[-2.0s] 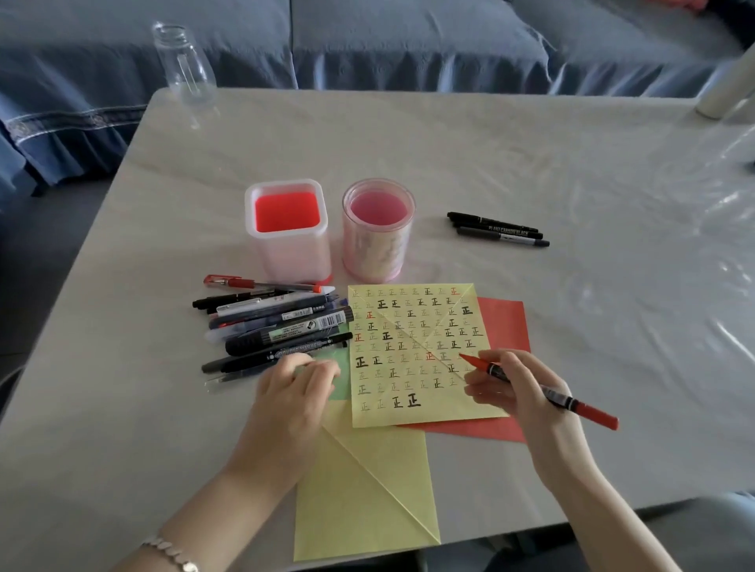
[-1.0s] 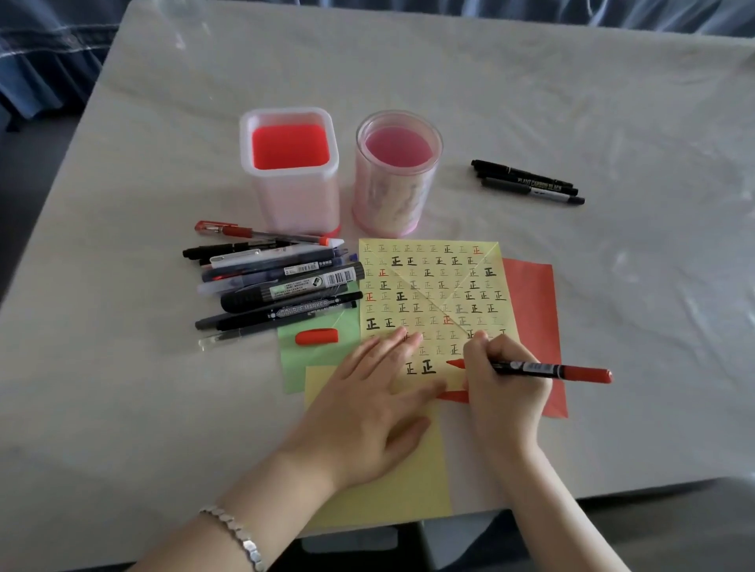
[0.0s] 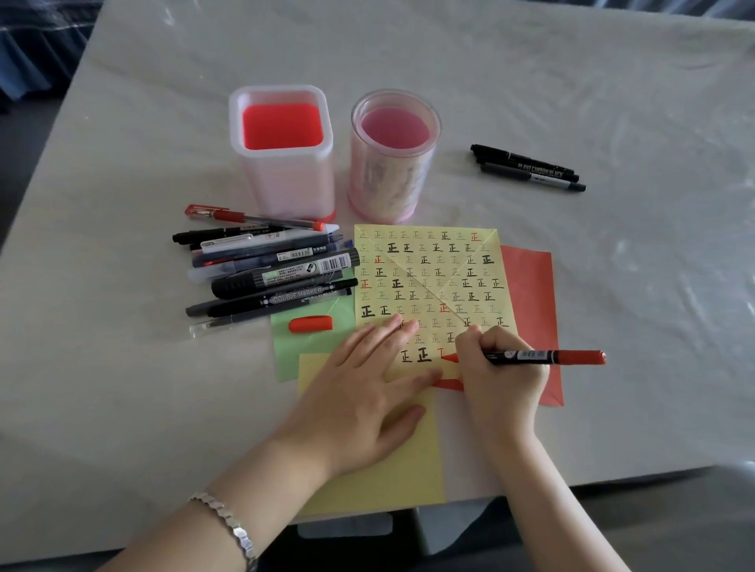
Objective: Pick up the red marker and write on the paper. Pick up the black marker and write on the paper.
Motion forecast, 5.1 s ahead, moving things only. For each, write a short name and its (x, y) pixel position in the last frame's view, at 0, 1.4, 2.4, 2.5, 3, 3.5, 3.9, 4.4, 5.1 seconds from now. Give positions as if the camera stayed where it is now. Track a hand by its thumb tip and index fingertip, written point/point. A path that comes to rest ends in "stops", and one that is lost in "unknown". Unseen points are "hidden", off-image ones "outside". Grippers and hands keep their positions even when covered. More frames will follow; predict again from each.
red marker with black barrel: (526, 356) (551, 357) (528, 329) (533, 331) (526, 323) (557, 269) (377, 253) (291, 254) (294, 258)
red marker cap: (310, 324) (310, 324) (366, 334) (371, 336) (403, 335) hidden hidden hidden (240, 268)
black marker with silver barrel: (533, 178) (533, 178) (533, 178) (533, 178) (533, 178) (533, 178) (533, 178) (517, 190) (462, 240)
black marker cap: (498, 170) (498, 170) (498, 170) (498, 170) (498, 170) (498, 170) (498, 170) (499, 176) (409, 269)
left hand: (424, 401)/(436, 374) (423, 400)/(437, 373) (400, 339)/(382, 310) (405, 349)/(388, 316) (436, 337)/(419, 335) (497, 270)/(457, 281) (357, 266)/(365, 253) (260, 264)/(260, 266) (425, 278)/(425, 272)
right hand: (467, 327)/(481, 369) (491, 320)/(488, 359) (532, 287)/(473, 321) (532, 287)/(478, 325) (480, 276)/(460, 330) (498, 241)/(479, 288) (443, 240)/(463, 214) (518, 193)/(516, 178) (494, 244)/(512, 247)

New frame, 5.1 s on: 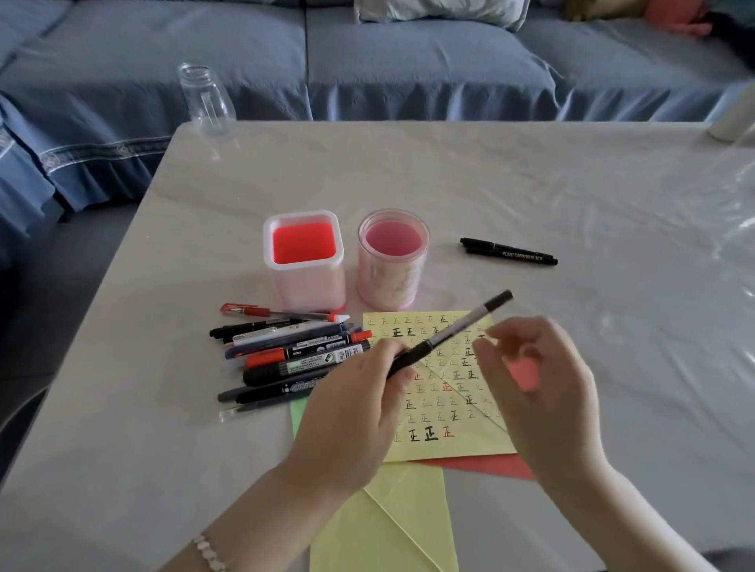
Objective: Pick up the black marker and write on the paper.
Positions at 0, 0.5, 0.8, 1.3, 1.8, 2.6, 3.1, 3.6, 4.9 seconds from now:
black marker with silver barrel: (448, 334) (472, 387) (476, 398) (539, 411) (558, 415) (527, 428) (528, 429) (528, 429) (542, 419)
black marker cap: (407, 359) (420, 410) (409, 427) (340, 401) (329, 410) stops
left hand: (420, 367)/(421, 360) (450, 400)/(443, 417) (455, 417)/(455, 406) (325, 441)/(346, 392) (442, 481)/(453, 446) (442, 479)/(454, 447) (442, 478)/(454, 448) (442, 478)/(454, 446) (446, 481)/(452, 438)
right hand: (472, 338)/(487, 339) (442, 356)/(464, 400) (444, 365)/(466, 406) (514, 386)/(484, 392) (487, 381)/(509, 412) (484, 405)/(498, 436) (486, 405)/(504, 438) (484, 413)/(506, 442) (496, 396)/(510, 423)

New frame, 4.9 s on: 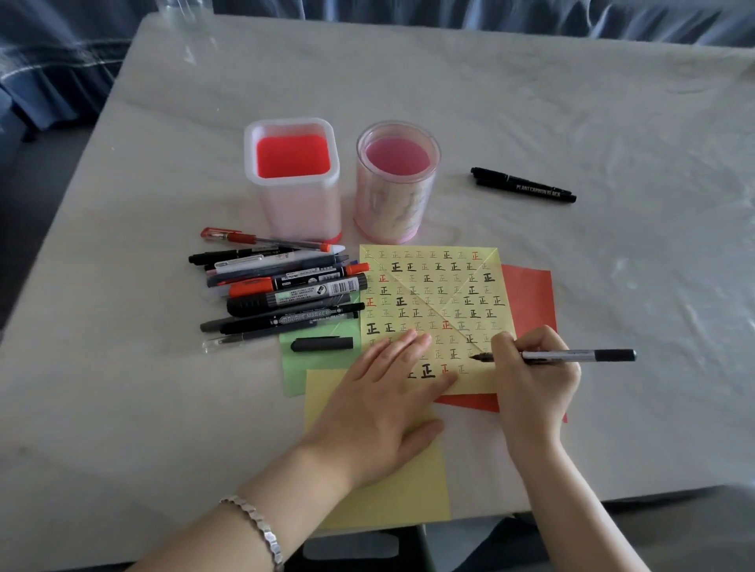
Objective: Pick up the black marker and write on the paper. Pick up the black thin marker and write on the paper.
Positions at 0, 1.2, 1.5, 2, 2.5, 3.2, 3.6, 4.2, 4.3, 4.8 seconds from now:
black marker with silver barrel: (556, 356) (527, 328) (513, 332) (523, 328) (309, 273) (297, 281) stops
black marker cap: (322, 343) (371, 332) (397, 339) hidden hidden (252, 289) stops
thin black marker with gold lettering: (526, 189) (526, 189) (526, 189) (526, 189) (526, 185) (458, 258) (505, 277) (510, 331) (536, 329) (584, 349)
small black marker cap: hidden hidden hidden hidden hidden hidden hidden (437, 354) (409, 347) (330, 328)
left hand: (442, 416)/(449, 376) (389, 340)/(399, 322) (408, 346)/(420, 327) (481, 332)/(479, 366) (288, 285)/(285, 274) (432, 280)/(428, 233) (478, 303)/(484, 313) (478, 342)/(480, 336) (404, 329)/(411, 308) (426, 410)/(449, 369)
right hand: (500, 336)/(513, 362) (521, 277)/(468, 320) (474, 283)/(471, 341) (468, 310)/(493, 346) (538, 198)/(527, 171) (474, 250)/(467, 244) (481, 264)/(502, 288) (472, 300)/(500, 341) (518, 295)/(528, 335) (564, 316)/(540, 320)

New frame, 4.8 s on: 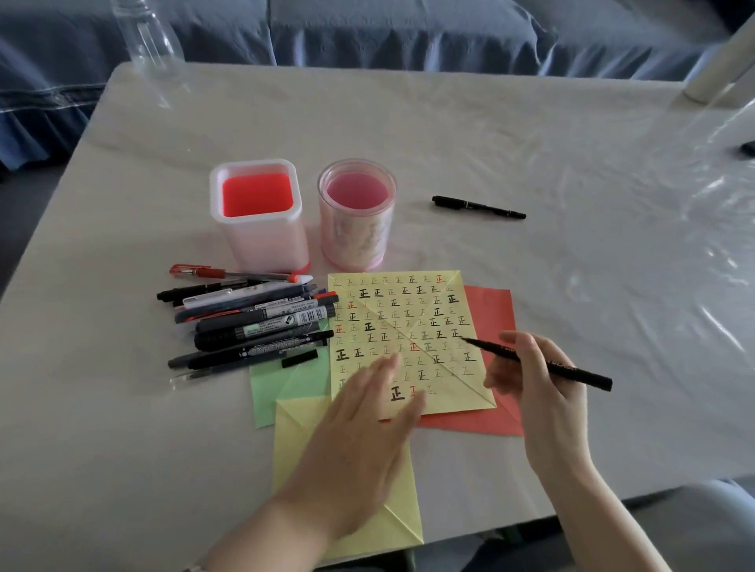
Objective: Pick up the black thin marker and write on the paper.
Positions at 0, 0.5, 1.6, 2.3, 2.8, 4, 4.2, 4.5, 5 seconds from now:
thin black marker with gold lettering: (539, 363) (523, 373) (507, 383) (512, 384) (507, 383) (507, 361) (484, 351) (463, 345) (460, 333)
small black marker cap: (300, 359) (300, 359) (300, 359) (300, 359) (300, 359) hidden hidden (305, 362) (333, 351)
left hand: (396, 433)/(416, 391) (438, 454)/(443, 408) (440, 452)/(441, 410) (440, 452)/(440, 411) (440, 452)/(441, 410) (351, 375)/(357, 347) (304, 378)/(302, 365) (298, 384)/(292, 379) (360, 349)/(355, 341)
right hand: (519, 333)/(496, 338) (476, 337)/(488, 384) (471, 355)/(481, 394) (477, 362)/(489, 398) (469, 360)/(480, 395) (465, 325)/(469, 364) (439, 317)/(447, 355) (421, 314)/(428, 351) (438, 284)/(429, 332)

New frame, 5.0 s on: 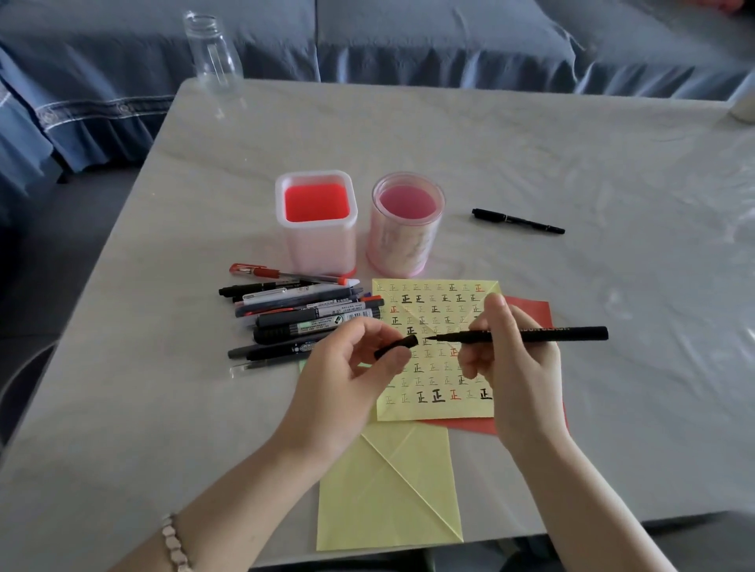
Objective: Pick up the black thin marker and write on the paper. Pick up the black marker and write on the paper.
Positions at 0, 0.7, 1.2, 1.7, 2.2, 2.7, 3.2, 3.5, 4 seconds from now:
thin black marker with gold lettering: (520, 336) (505, 343) (499, 329) (359, 292) (332, 294) (317, 299) stops
small black marker cap: (398, 347) (407, 360) hidden hidden hidden (253, 306) stops
black twin-tip marker: (519, 222) (519, 222) (519, 222) (519, 222) (515, 220) (484, 318) (487, 333) (501, 352) (558, 373)
black marker cap with clip: (490, 216) (490, 216) (490, 216) (490, 216) (490, 217) (447, 315) (437, 349) (413, 379) (336, 369)
left hand: (412, 349)/(410, 341) (428, 362)/(430, 350) (428, 345)/(432, 374) (334, 305)/(338, 297) (314, 312)/(326, 297) (457, 313)/(449, 293) (450, 350)/(462, 365) (464, 361)/(463, 374) (354, 371)/(355, 352)
right hand: (489, 292)/(480, 336) (474, 301)/(468, 349) (458, 305)/(461, 346) (407, 317)/(401, 333) (524, 234)/(516, 208) (462, 331)/(448, 318) (438, 299)/(456, 344) (449, 319)/(474, 361) (516, 333)/(497, 345)

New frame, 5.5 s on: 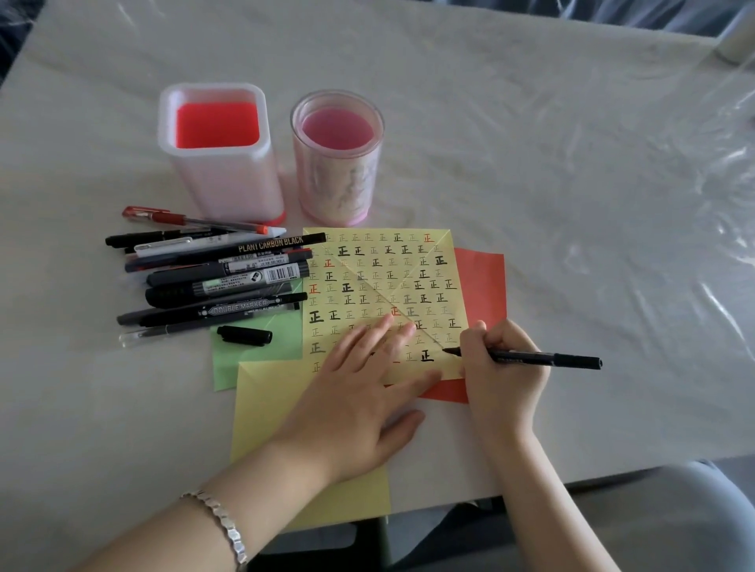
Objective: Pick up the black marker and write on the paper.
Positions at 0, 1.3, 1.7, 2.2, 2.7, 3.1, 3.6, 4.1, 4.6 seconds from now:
black twin-tip marker: (525, 357) (526, 356) (532, 356) (517, 341) (404, 322) (311, 258) (304, 279) (305, 250) (189, 263)
black marker cap with clip: (244, 336) (244, 336) (244, 336) (244, 336) (237, 328) (235, 294) (250, 306) hidden hidden
left hand: (417, 405)/(429, 376) (414, 405)/(428, 375) (414, 405)/(428, 376) (337, 345)/(357, 318) (251, 320)/(251, 318) (263, 290)/(255, 268) (289, 312)/(294, 284) (321, 316)/(278, 320) (281, 281)/(292, 255)
right hand: (476, 323)/(492, 363) (475, 336)/(493, 367) (484, 338)/(502, 366) (456, 294)/(464, 332) (381, 275)/(366, 307) (384, 215)/(306, 272) (361, 232)/(301, 297) (358, 227)/(314, 307) (278, 283)/(250, 268)

